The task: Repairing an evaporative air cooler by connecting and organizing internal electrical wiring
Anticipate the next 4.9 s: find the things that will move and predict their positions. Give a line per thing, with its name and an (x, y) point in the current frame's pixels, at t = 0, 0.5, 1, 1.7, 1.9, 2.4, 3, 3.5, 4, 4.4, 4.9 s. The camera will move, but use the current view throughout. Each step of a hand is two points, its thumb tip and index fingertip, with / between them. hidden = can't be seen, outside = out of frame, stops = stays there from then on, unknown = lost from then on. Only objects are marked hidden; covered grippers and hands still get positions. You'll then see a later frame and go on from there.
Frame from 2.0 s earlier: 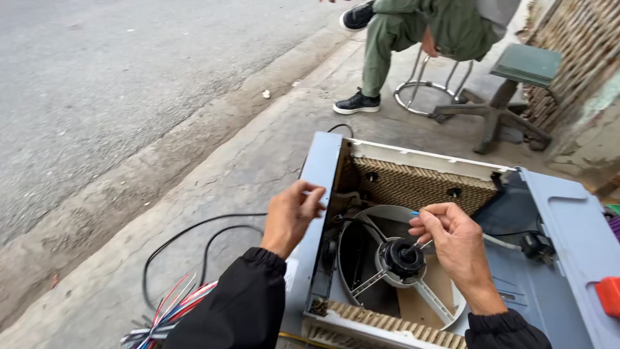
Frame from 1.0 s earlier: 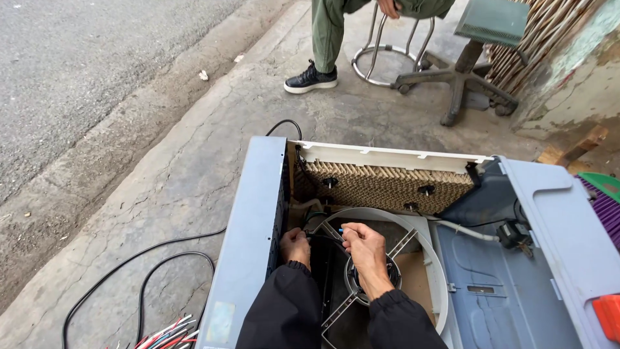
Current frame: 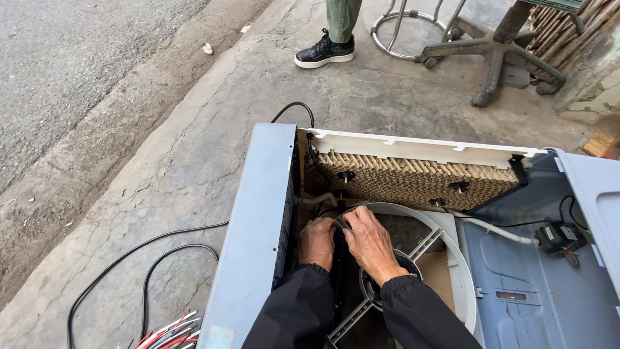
right hand: (346, 233)/(343, 223) (345, 228)/(348, 230) (346, 229)/(343, 233) (340, 232)/(341, 229) (341, 231)/(343, 235) (345, 226)/(344, 227) (339, 230)/(337, 231) (341, 227)/(345, 228) (342, 227)/(340, 229) (338, 235)/(341, 228) (352, 224)/(347, 223)

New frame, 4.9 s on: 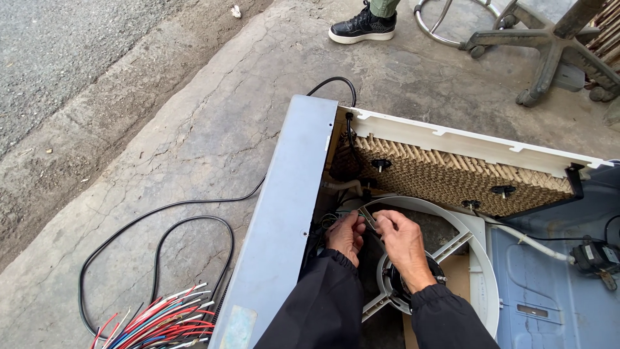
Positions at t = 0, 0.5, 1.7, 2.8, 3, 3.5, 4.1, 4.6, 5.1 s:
short blue wire piece: hidden (373, 216) (363, 212) (341, 211) (354, 207) (348, 222) (343, 217) hidden hidden
black cable with thin wire ends: (367, 216) (366, 215) (355, 212) (341, 204) (350, 203) (347, 213) (345, 210) stops
left hand: (357, 212)/(358, 216) (357, 211)/(358, 214) (352, 207)/(354, 214) (340, 218)/(335, 200) (347, 211)/(351, 198) (344, 204)/(344, 199) (336, 215)/(335, 213) (341, 211)/(339, 210) (341, 211)/(340, 209)
right hand: (381, 218)/(375, 216) (380, 218)/(378, 213) (370, 216)/(371, 207) (346, 212)/(345, 203) (361, 210)/(369, 187) (352, 238)/(350, 218) (348, 214)/(345, 207) (349, 210)/(346, 209) (354, 213)/(350, 206)

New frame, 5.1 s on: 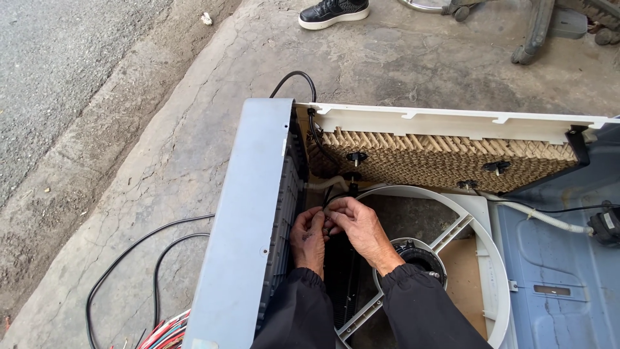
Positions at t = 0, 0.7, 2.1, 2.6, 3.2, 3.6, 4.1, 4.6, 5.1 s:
black cable with thin wire ends: (325, 207) (326, 208) (328, 210) (332, 213) stops
left hand: (321, 213)/(321, 210) (323, 216)/(322, 213) (329, 212)/(329, 219) (330, 215)/(325, 211) (332, 221)/(334, 218) (328, 227)/(331, 221) (335, 223)/(336, 220) (332, 219)/(333, 221) (329, 219)/(324, 212)
right hand: (331, 215)/(327, 207) (328, 217)/(327, 206) (334, 215)/(331, 212) (338, 212)/(335, 213) stops

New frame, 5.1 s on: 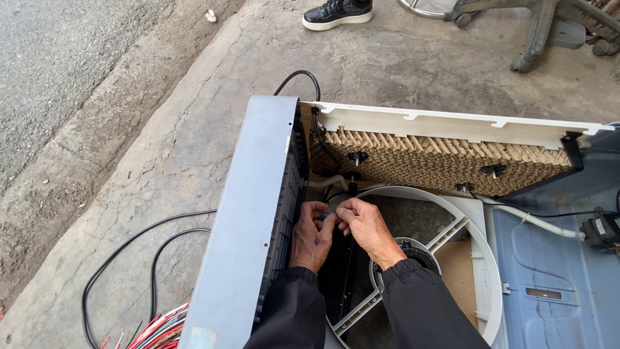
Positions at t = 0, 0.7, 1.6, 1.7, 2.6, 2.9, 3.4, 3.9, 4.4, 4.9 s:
left hand: (329, 215)/(324, 209) (333, 214)/(333, 213) (333, 224)/(333, 220) (331, 223)/(333, 219) (334, 216)/(335, 218) (334, 212)/(337, 217) (332, 214)/(334, 218) (330, 209)/(334, 213) stops

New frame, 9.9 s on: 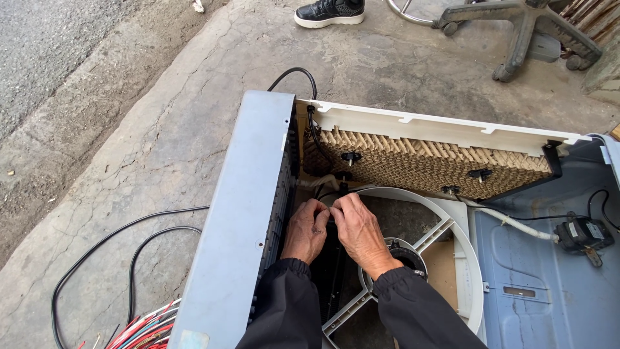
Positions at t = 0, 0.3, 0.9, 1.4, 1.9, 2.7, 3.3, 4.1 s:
left hand: (325, 211)/(325, 215) (321, 210)/(324, 214) (322, 210)/(324, 215) (321, 208)/(324, 211) (322, 209)/(324, 213) (317, 206)/(324, 210) (314, 205)/(320, 204) (321, 211)/(323, 207)

